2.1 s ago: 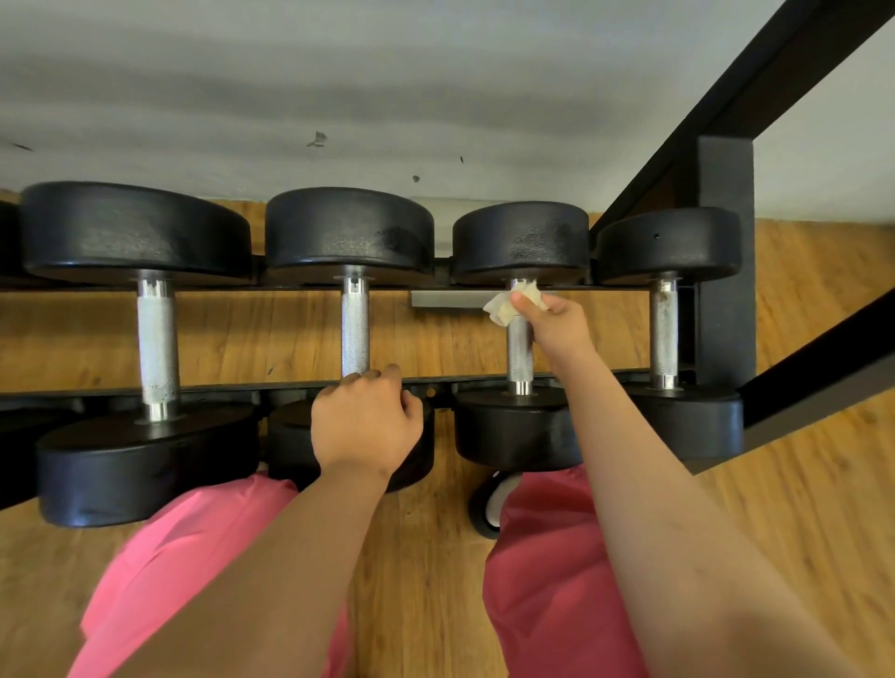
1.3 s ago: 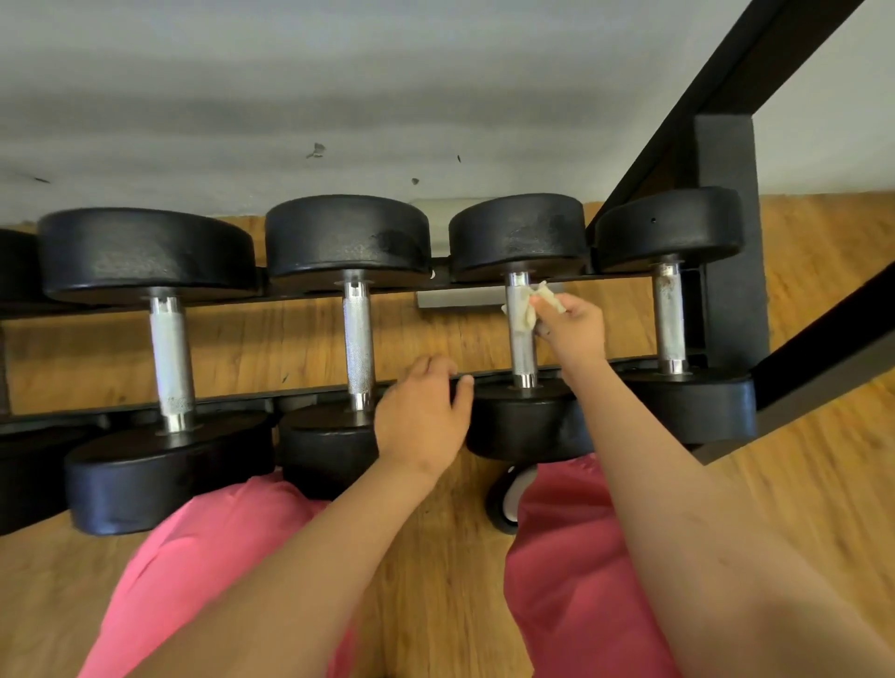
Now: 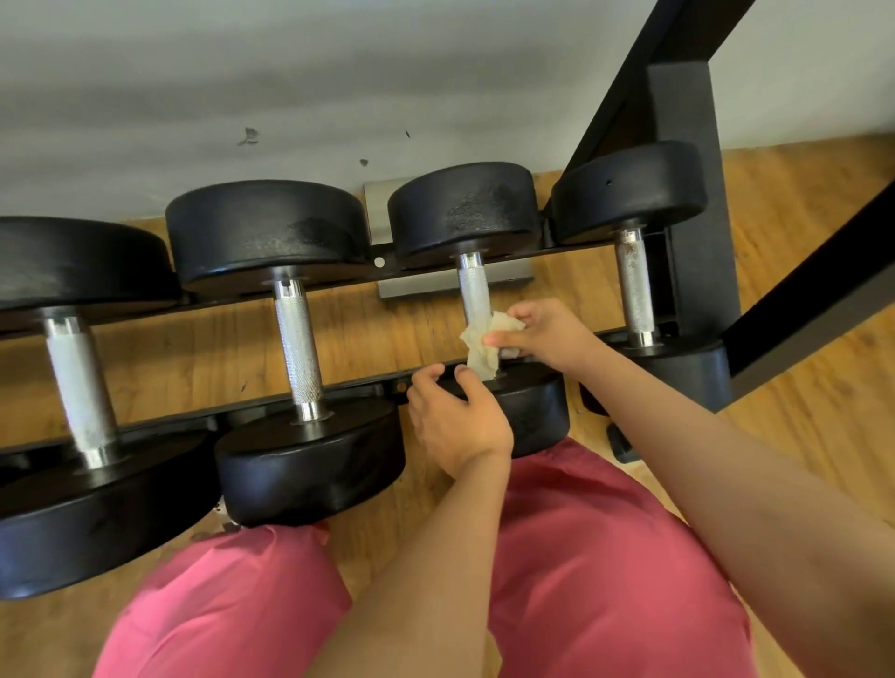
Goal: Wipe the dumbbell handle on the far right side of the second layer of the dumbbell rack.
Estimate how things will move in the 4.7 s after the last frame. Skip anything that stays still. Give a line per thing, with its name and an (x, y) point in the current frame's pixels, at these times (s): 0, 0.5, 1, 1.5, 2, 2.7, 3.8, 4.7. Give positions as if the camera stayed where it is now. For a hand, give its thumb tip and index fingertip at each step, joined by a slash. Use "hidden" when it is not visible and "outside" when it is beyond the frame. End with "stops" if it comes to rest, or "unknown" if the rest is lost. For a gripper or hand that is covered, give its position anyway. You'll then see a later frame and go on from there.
crumpled white wet wipe: (487, 341) (494, 356) (489, 360) (479, 298) (490, 316) (489, 338) (454, 269) (477, 269)
left hand: (453, 367)/(439, 366) (457, 374)/(431, 366) (463, 369)/(425, 365) (464, 369)/(434, 367) (464, 369)/(434, 368) (464, 368)/(436, 368) (450, 273)/(459, 269) (478, 258)/(477, 270)
right hand: (481, 342)/(502, 344) (491, 371)/(502, 361) (487, 373)/(501, 359) (486, 304)/(488, 299) (490, 329)/(497, 330) (498, 344)/(509, 343) (529, 354)/(519, 358) (527, 357)/(517, 367)

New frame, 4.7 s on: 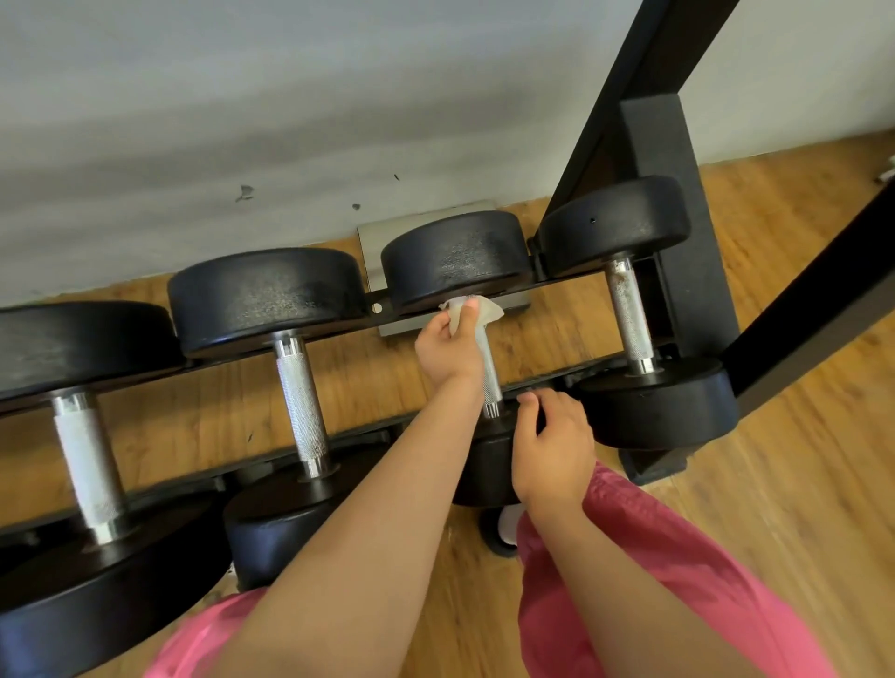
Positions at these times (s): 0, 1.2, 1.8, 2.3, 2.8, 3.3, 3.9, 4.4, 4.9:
crumpled white wet wipe: (473, 312) (442, 315) (440, 320) (465, 321) (457, 319) (451, 318) (448, 327) (458, 328) (455, 343)
left hand: (472, 300)/(472, 313) (449, 302)/(463, 323) (452, 301)/(459, 323) (480, 315)/(475, 325) (465, 308)/(472, 335) (472, 308)/(469, 319) (468, 323)/(463, 337) (484, 330)/(470, 328) (481, 341)/(453, 338)

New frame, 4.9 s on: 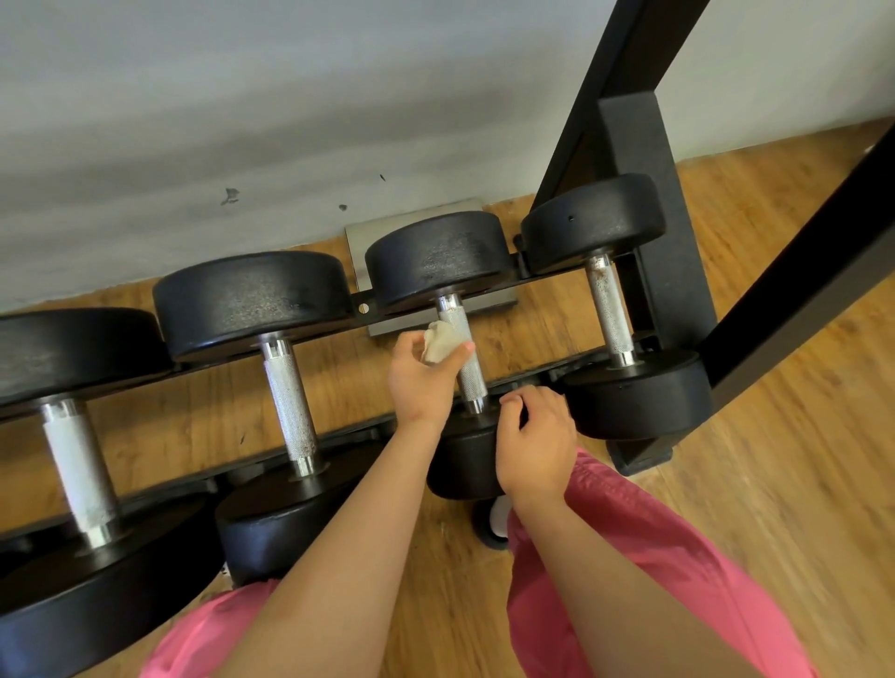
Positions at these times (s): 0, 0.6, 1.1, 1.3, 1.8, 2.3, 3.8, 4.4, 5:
crumpled white wet wipe: (441, 341) (469, 342) (469, 342) (462, 344) (464, 359) (468, 384) (469, 368) (434, 315) (461, 397)
left hand: (465, 338)/(438, 336) (466, 339)/(441, 337) (470, 339)/(459, 338) (452, 337)/(450, 343) (463, 354)/(454, 357) (472, 382)/(452, 388) (470, 362)/(466, 383) (443, 300)/(441, 306) (480, 398)/(465, 409)

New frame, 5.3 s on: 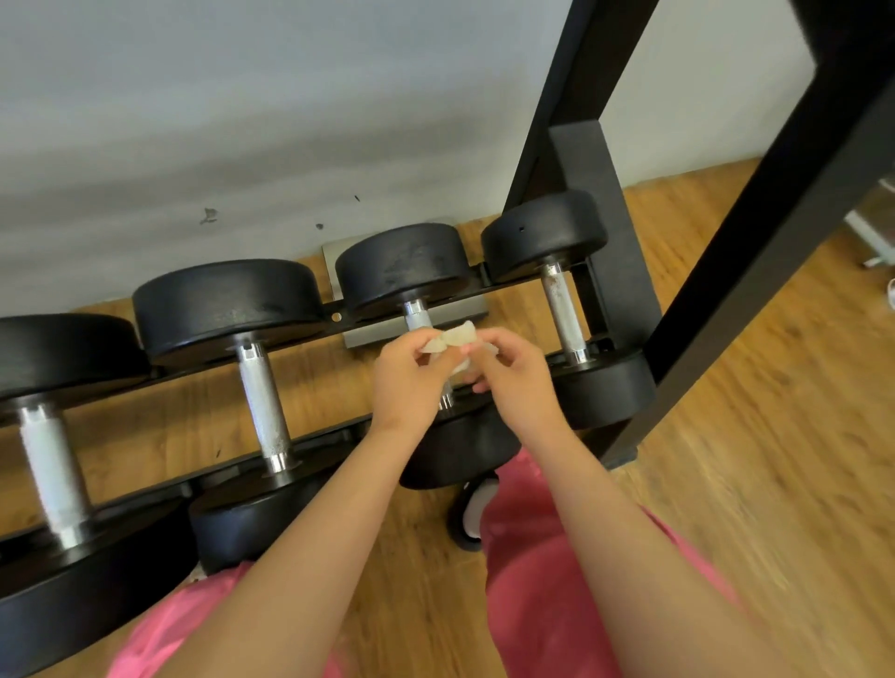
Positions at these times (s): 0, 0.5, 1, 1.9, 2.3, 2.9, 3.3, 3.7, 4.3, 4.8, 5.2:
crumpled white wet wipe: (453, 341) (517, 223) (511, 249) (626, 323) (584, 351) (591, 383) (561, 370) (594, 348) (583, 346) (596, 341) (592, 339)
left hand: (465, 342)/(461, 340) (457, 386)/(460, 399) (455, 388)/(459, 401) (566, 381)/(553, 376) (488, 384)/(474, 394) (481, 393)/(470, 411) stops
right hand: (471, 348)/(458, 346) (535, 208)/(524, 194) (530, 247)/(518, 242) (639, 322)/(634, 314) (584, 358)/(586, 353) (609, 405)/(599, 402) (566, 400)/(556, 398) (585, 339)/(588, 344) (575, 354)/(578, 335) (584, 352)/(590, 337) (582, 348)/(589, 328)

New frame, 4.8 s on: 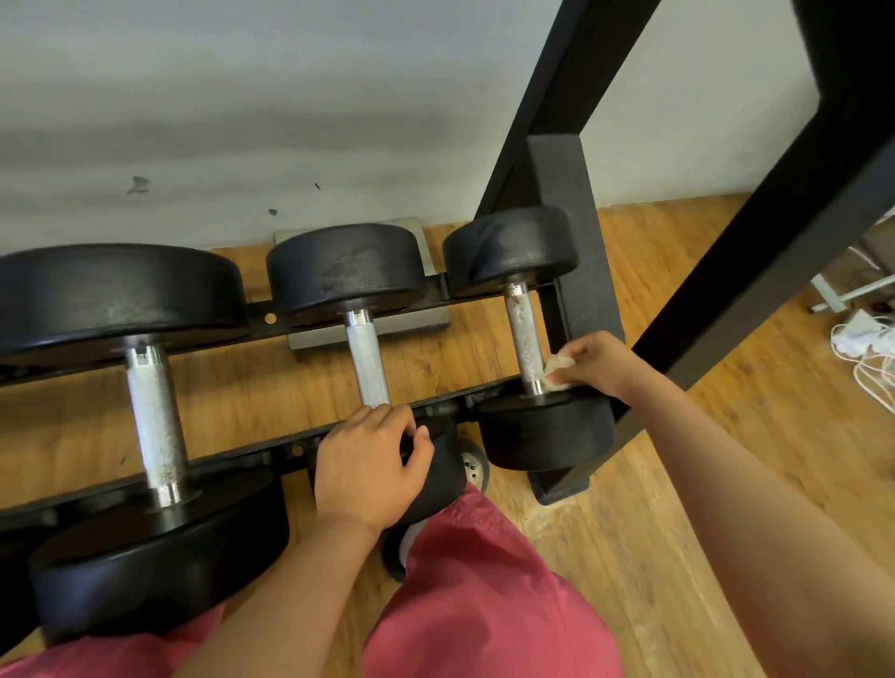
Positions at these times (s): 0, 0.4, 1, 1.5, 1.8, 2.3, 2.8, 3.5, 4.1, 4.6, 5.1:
crumpled white wet wipe: (557, 370) (552, 368) (543, 357) (553, 362) (552, 362) (543, 347) (549, 331) (538, 297) (541, 294) (525, 292) (535, 299)
right hand: (543, 382)/(551, 366) (541, 378)/(550, 355) (531, 366)/(530, 354) (542, 374)/(538, 362) (540, 371)/(546, 360) (529, 354)/(537, 353) (530, 331)/(535, 328) (525, 291)/(531, 291) (539, 306)/(551, 291) (501, 289)/(519, 291) (532, 283)/(523, 293)

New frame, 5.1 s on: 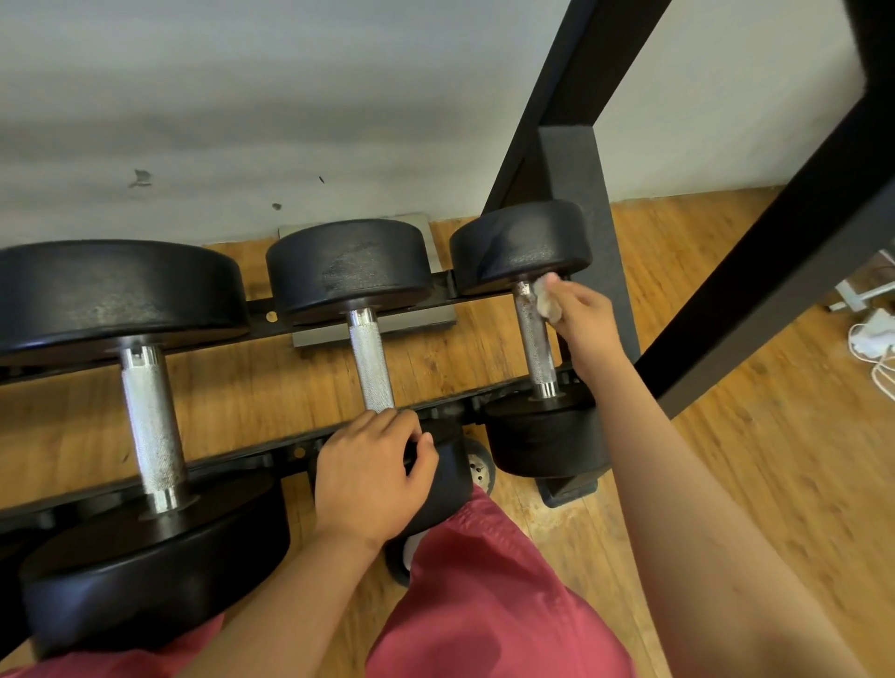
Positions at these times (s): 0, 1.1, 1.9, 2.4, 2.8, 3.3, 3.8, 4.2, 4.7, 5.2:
crumpled white wet wipe: (545, 298) (536, 295) (537, 292) (549, 302) (555, 320) (552, 351) (558, 372) (571, 371) (525, 408) (490, 369)
left hand: (422, 433)/(414, 452) (422, 433)/(413, 452) (421, 433)/(413, 452) (421, 433)/(413, 452) (422, 433)/(413, 452) (422, 435)/(413, 452) (421, 433)/(414, 452) (423, 434)/(414, 453) (512, 419)/(512, 399) (476, 354)/(480, 361)
right hand: (543, 281)/(533, 291) (535, 311)/(538, 292) (528, 295)/(532, 294) (540, 309)/(537, 303) (543, 327)/(538, 320) (542, 363)/(544, 354) (559, 387)/(556, 371) (576, 385)/(574, 377) (509, 419)/(511, 397) (594, 368)/(586, 356)

